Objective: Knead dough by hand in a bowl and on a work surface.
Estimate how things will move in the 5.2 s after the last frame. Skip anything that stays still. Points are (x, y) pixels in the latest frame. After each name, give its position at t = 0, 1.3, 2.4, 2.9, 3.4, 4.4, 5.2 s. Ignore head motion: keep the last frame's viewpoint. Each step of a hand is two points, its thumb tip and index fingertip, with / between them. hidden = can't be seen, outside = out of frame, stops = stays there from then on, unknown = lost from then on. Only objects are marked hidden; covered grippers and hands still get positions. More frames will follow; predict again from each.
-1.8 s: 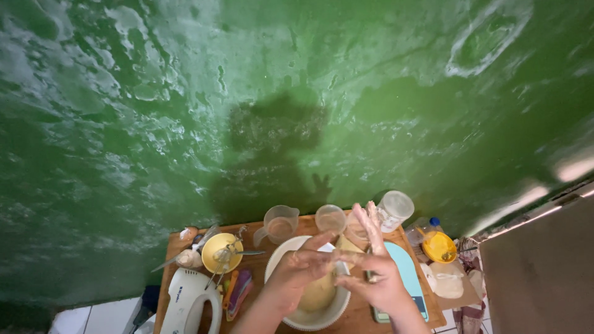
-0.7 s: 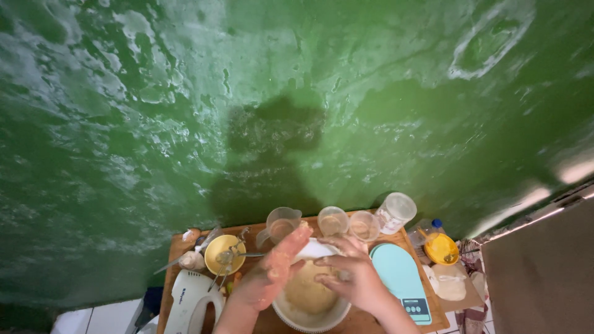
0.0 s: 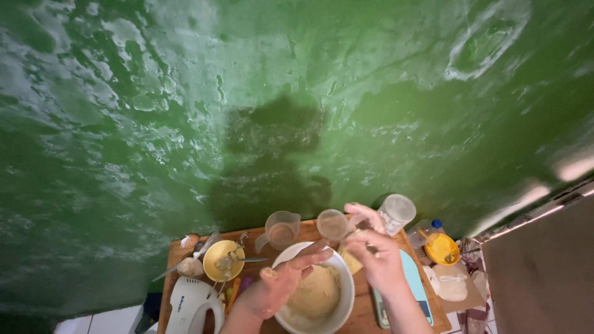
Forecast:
left hand: (261, 273)/(323, 257) (242, 241)/(311, 223) (324, 261)/(325, 253) (329, 259)/(322, 242) (323, 255)/(329, 245) (330, 251)/(335, 245) (328, 250)/(330, 248)
right hand: (345, 250)/(343, 245) (309, 282)/(308, 268) (321, 324)/(322, 273) (333, 320)/(329, 281) (347, 333)/(334, 317) outside/(344, 308) (346, 330)/(341, 304)

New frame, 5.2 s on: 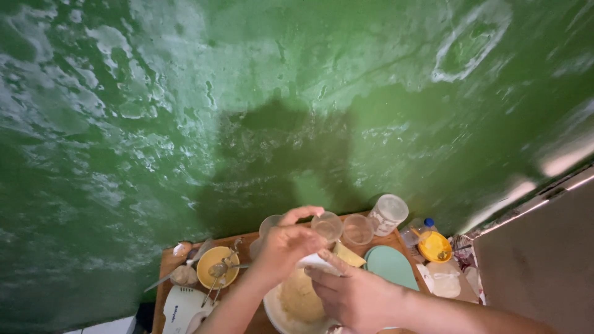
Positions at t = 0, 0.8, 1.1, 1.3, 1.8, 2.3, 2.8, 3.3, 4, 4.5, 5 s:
left hand: (321, 250)/(323, 248) (332, 267)/(329, 242) (330, 267)/(330, 248) (336, 273)/(335, 249) (312, 282)/(316, 264) (311, 272)/(314, 261) (320, 282)/(316, 262) (341, 279)/(341, 270) (365, 283)/(370, 276) (364, 287)/(364, 282) (355, 282)/(356, 275)
right hand: (341, 329)/(336, 303) outside outside outside (342, 321)/(331, 310) (348, 330)/(339, 321) (461, 232)/(378, 203) (464, 236)/(381, 195) (422, 239)/(345, 206) (403, 236)/(333, 210) (391, 242)/(336, 210)

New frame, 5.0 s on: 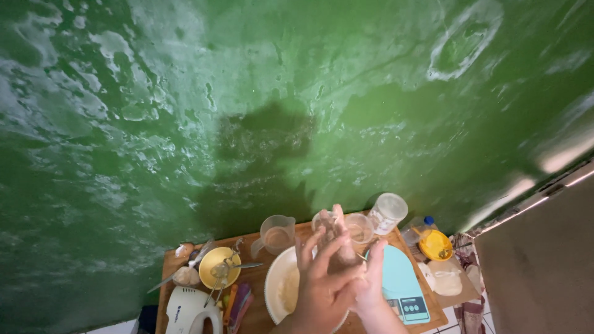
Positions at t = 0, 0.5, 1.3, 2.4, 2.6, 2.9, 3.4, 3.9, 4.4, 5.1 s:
left hand: (356, 281)/(357, 274) (332, 275)/(332, 270) (320, 295)/(313, 267) (306, 263)/(316, 254) (328, 274)/(322, 266) (292, 259)/(309, 239) (249, 264)/(303, 232) (301, 267)/(334, 246) (241, 280)/(267, 239) (304, 284)/(292, 251)
right hand: (391, 240)/(336, 210) (404, 233)/(343, 208) (477, 239)/(417, 213) (393, 233)/(361, 223) (384, 231)/(347, 221) (389, 231)/(363, 219) (332, 260)/(327, 253) (327, 267)/(323, 258) (311, 295)/(296, 280) (363, 290)/(305, 256)

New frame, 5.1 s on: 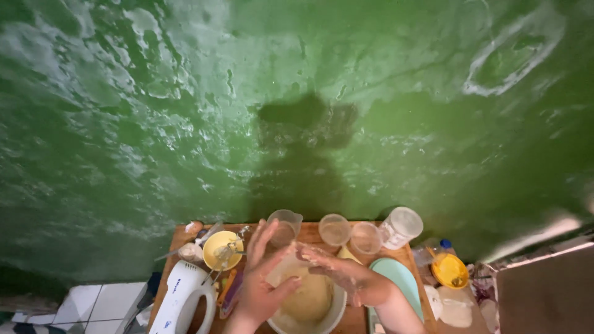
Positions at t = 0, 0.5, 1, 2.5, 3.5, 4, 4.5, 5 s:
clear plastic cup with oil: (334, 230) (334, 230) (334, 230) (334, 230) (342, 227) (318, 258) (304, 262) (296, 264)
left hand: (300, 283)/(293, 248) (309, 272)/(313, 262) (317, 280)/(320, 270) (325, 216)/(327, 225) (310, 214)/(318, 223) (304, 235)/(325, 237) (292, 242)/(308, 237) (285, 243)/(301, 239)
right hand: (356, 303)/(306, 256) (388, 269)/(304, 253) (366, 298)/(341, 234) (353, 237)/(356, 232) (359, 221)/(357, 220) (331, 242)/(323, 228) (315, 243)/(313, 232) (302, 250)/(300, 233)

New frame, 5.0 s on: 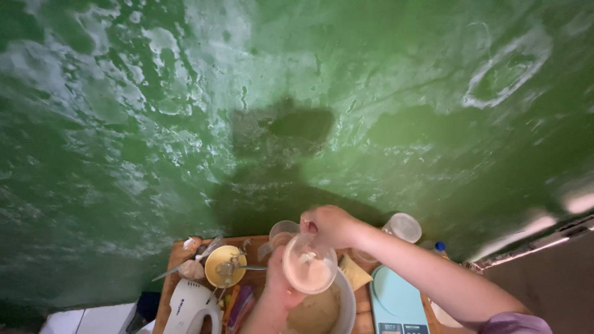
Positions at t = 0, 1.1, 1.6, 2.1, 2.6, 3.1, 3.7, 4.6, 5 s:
clear plastic cup with oil: (310, 263) hidden hidden hidden (275, 268) (281, 277) (286, 276) (326, 256) (342, 226)
clear plastic cup: (364, 254) (364, 254) (364, 254) (364, 254) (364, 254) (364, 254) (346, 247) (363, 248) (373, 249)
right hand: (312, 250)/(309, 234) (304, 318)/(311, 303) unknown

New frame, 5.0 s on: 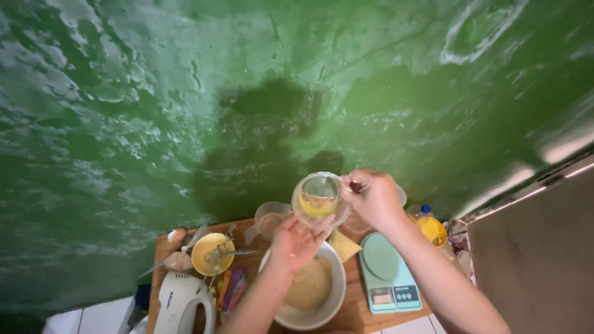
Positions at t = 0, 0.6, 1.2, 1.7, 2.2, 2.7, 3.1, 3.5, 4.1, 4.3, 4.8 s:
clear plastic cup with oil: (319, 199) (319, 190) (315, 190) (313, 191) (324, 187) (320, 205) (309, 220) (309, 215) stops
left hand: (295, 212)/(316, 204) (311, 204)/(332, 190) (313, 195)/(332, 183) (311, 194)/(329, 184) (304, 223)/(332, 219) (273, 237)/(298, 232) (268, 240)/(293, 233) (284, 238)/(302, 232) (303, 263)/(304, 256) (291, 249)/(301, 242) (300, 250)/(305, 238)
right hand: (342, 190)/(347, 184) (347, 180)/(356, 179) (344, 182)/(356, 182) (344, 182)/(356, 181) (348, 175)/(349, 177) (339, 200)/(338, 203) (326, 220)/(329, 222) (317, 212)/(320, 198) (319, 249)/(313, 235) (316, 252)/(308, 239) (318, 252)/(307, 234)

